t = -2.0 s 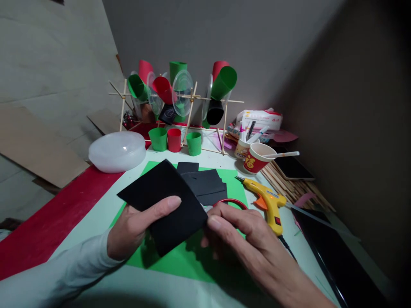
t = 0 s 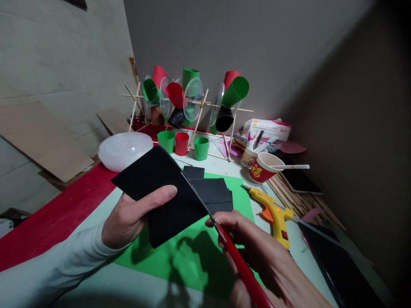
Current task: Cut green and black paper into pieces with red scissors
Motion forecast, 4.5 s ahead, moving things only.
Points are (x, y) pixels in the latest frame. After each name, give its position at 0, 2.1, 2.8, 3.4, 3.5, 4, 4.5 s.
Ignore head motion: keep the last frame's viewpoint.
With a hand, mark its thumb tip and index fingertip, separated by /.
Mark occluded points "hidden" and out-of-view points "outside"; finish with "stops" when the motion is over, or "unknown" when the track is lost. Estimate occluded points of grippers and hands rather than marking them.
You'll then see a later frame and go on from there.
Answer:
black paper sheet with a center fold: (161, 193) (167, 194) (169, 198) (170, 202) (171, 203) (174, 205) (174, 206)
left hand: (179, 184)/(176, 171) (180, 183)/(180, 164) (183, 188)/(185, 173) (186, 190)/(189, 184) (186, 191)/(189, 186) (188, 193)/(191, 175) (188, 194)/(193, 186)

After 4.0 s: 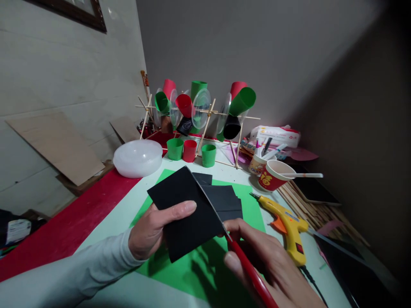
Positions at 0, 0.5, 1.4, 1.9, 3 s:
black paper sheet with a center fold: (186, 211) (186, 213) (188, 219) (190, 222) (188, 235)
red-handled scissors: (232, 242) (233, 244) (230, 243) (231, 244) (235, 224)
left hand: (200, 201)/(201, 182) (199, 201)/(204, 193) (204, 206)/(207, 188) (205, 210)/(209, 203) (199, 224)/(195, 238)
right hand: (224, 248)/(221, 249) (223, 248)/(219, 247) (219, 254)/(216, 241) (219, 251)/(219, 255) (228, 252)/(222, 225)

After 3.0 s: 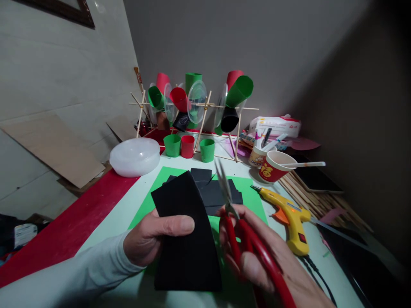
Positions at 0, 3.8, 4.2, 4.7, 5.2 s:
black paper sheet with a center fold: (186, 233) (190, 240) (191, 241) (186, 241) (148, 178)
red-handled scissors: (234, 218) (225, 236) (225, 238) (231, 223) (200, 257)
left hand: (196, 221)/(193, 235) (196, 195)/(190, 211) (196, 195)/(191, 211) (195, 198)/(201, 195) (149, 157)/(158, 145)
right hand: (228, 248)/(222, 220) (219, 253)/(209, 238) (223, 249)/(208, 236) (223, 231)/(215, 223) (209, 278)/(204, 264)

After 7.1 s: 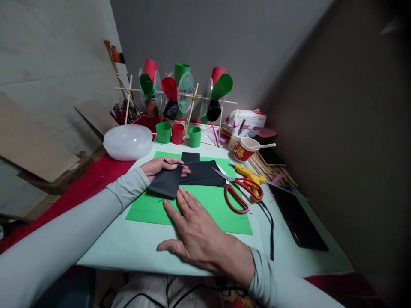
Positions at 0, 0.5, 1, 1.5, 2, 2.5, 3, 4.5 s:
black paper sheet with a center fold: (165, 181) (169, 172) (166, 174) (164, 177) (179, 176) (197, 184) (203, 185) (186, 159)
left hand: (179, 168)/(183, 162) (176, 160)/(182, 158) (175, 160)/(183, 157) (175, 161)/(182, 156) (194, 150)/(196, 149) (187, 153)/(185, 162) (183, 153)/(181, 166) (160, 133)/(150, 144)
right hand: (155, 257)/(165, 203) (141, 249)/(150, 207) (209, 244)/(209, 241) (273, 209)/(270, 210) (208, 157)/(204, 159) (206, 157)/(213, 169) (210, 155)/(213, 163) (216, 160)/(215, 169)

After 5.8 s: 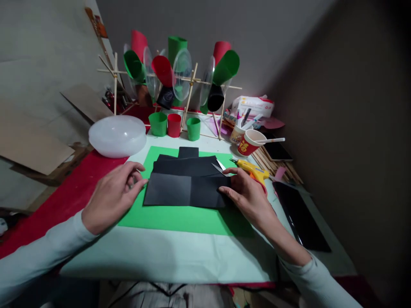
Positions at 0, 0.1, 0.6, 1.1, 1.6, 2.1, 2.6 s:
black paper sheet with a center fold: (189, 191) (190, 193) (190, 191) (190, 192) (190, 192) (190, 192) (188, 199)
red-handled scissors: (239, 176) (239, 176) (236, 180) (244, 178) (216, 158) stops
left hand: (151, 181)/(151, 175) (162, 199)/(174, 188) (194, 249)/(202, 208) (196, 249)/(204, 210) (196, 247)/(204, 209) (188, 257)/(202, 211) (186, 212)/(190, 194)
right hand: (219, 185)/(222, 175) (219, 189)/(220, 178) (238, 190)/(234, 182) (246, 188)/(244, 177) (220, 165)/(211, 164) (205, 202)/(197, 186) (206, 209)/(197, 192)

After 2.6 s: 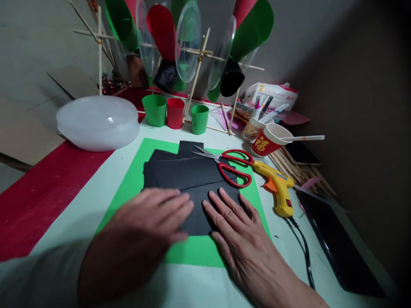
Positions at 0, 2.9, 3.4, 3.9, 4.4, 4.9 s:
white pen: (302, 139) (302, 139) (299, 135) (304, 153) (199, 187) (210, 188)
white pen cap: hidden hidden hidden (257, 163) (155, 207) (166, 207)
right hand: (214, 229)/(202, 203) (256, 230)/(249, 196) (312, 126)/(307, 122) outside/(358, 139) (229, 171)/(223, 177) (241, 172)/(238, 188)

